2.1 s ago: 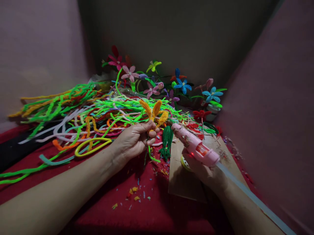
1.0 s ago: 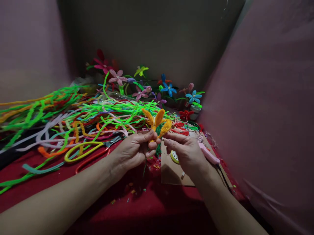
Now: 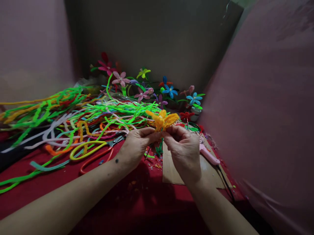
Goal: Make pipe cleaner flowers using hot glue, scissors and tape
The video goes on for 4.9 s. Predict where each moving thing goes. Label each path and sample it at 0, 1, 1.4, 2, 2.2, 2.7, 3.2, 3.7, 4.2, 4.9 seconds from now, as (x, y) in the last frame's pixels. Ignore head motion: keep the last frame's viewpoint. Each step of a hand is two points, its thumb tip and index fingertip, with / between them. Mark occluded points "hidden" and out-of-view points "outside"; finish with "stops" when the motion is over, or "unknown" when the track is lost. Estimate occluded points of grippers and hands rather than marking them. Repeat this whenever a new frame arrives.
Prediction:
orange pipe cleaner flower: (162, 121) (165, 124) (166, 128) (169, 125) (169, 125) (170, 123) (169, 127) (167, 124) (170, 129) (170, 130)
left hand: (164, 134)/(162, 139) (166, 140)/(164, 146) (164, 146)/(163, 152) (166, 141)/(167, 145) (165, 141)/(164, 149) (167, 138)/(166, 149) (167, 140)/(165, 147) (164, 136)/(163, 144) (165, 139)/(163, 145) (167, 142)/(165, 144)
right hand: (163, 133)/(163, 133) (161, 135)/(161, 132) (163, 142)/(160, 140) (163, 134)/(166, 130) (163, 135)/(165, 131) (166, 134)/(163, 136) (167, 137)/(164, 137) (168, 136)/(168, 135) (176, 136)/(179, 134) (178, 137)/(179, 138)

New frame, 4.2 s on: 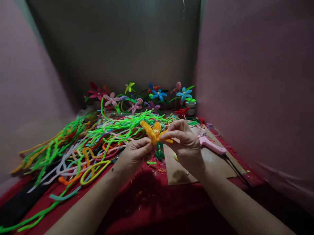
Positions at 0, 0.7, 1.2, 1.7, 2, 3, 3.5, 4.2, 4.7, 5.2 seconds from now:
orange pipe cleaner flower: (155, 134) (154, 135) (155, 135) (144, 126) (141, 124) (137, 123) (127, 121) (130, 129) (146, 133) (146, 134)
yellow tape roll: (179, 157) (179, 157) (179, 157) (179, 154) (178, 150) (157, 146) hidden hidden hidden hidden
left hand: (155, 144)/(155, 150) (155, 147)/(157, 149) (155, 147)/(152, 151) (147, 138)/(145, 143) (143, 136)/(142, 141) (140, 134)/(142, 132) (130, 132)/(131, 130) (136, 140)/(136, 142) (148, 143)/(148, 150) (150, 144)/(149, 152)
right hand: (162, 140)/(160, 138) (161, 141)/(160, 142) (163, 139)/(165, 120) (180, 160)/(171, 147) (179, 156)/(170, 147) (160, 157)/(151, 133) (137, 136)/(132, 142) (148, 141)/(145, 146) (147, 142)/(148, 145) (145, 143)/(145, 146)

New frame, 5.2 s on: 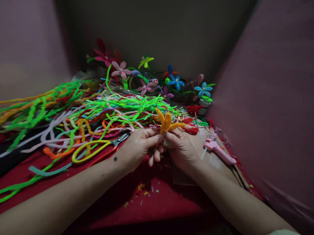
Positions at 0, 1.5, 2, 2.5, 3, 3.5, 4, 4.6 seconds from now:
orange pipe cleaner flower: (166, 123) (171, 123) (173, 124) (171, 125) (173, 126) (169, 123) (168, 124) (166, 123)
left hand: (170, 136)/(165, 144) (166, 138)/(160, 133) (162, 140)/(166, 133) (161, 135)/(163, 134) (166, 139)/(162, 141) (164, 139)/(164, 137) (163, 136)/(163, 140) (160, 137)/(159, 144)

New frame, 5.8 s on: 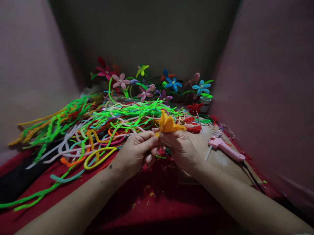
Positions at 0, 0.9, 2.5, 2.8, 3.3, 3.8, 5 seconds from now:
orange pipe cleaner flower: (168, 124) (165, 125) (166, 104) (165, 115) (158, 124) (159, 120) (153, 142)
left hand: (160, 138)/(159, 146) (160, 139)/(156, 147) outside (158, 128)/(161, 144) (153, 130)/(151, 127) (168, 132)/(158, 144) (176, 126)/(168, 128)
right hand: (161, 135)/(155, 133) (160, 136)/(153, 129) (161, 114)/(158, 112) (167, 124)/(160, 127) (161, 130)/(158, 135) (160, 134)/(162, 143) (157, 140)/(160, 146)

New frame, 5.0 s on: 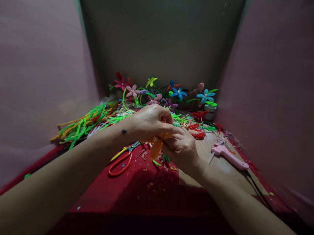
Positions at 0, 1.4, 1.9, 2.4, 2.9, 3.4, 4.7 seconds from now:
orange pipe cleaner flower: (157, 142) (169, 127) (180, 116) (180, 118) (178, 120) (174, 120) (170, 122)
left hand: (175, 130)/(169, 131) (158, 120)/(157, 129) (166, 137)/(166, 139) (171, 130)/(170, 125) (166, 132)/(169, 131) (170, 128)/(169, 133) (166, 129)/(164, 135)
right hand: (160, 141)/(163, 147) (169, 133)/(169, 142) (174, 124)/(175, 121) (174, 123)/(173, 121) (171, 127)/(170, 122) (171, 128)/(168, 124) (165, 130)/(164, 127)

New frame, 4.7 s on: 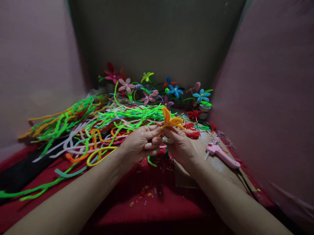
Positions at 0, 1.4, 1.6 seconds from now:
right hand: (165, 130)/(163, 126) (166, 128)/(165, 134) (166, 129)/(164, 128)

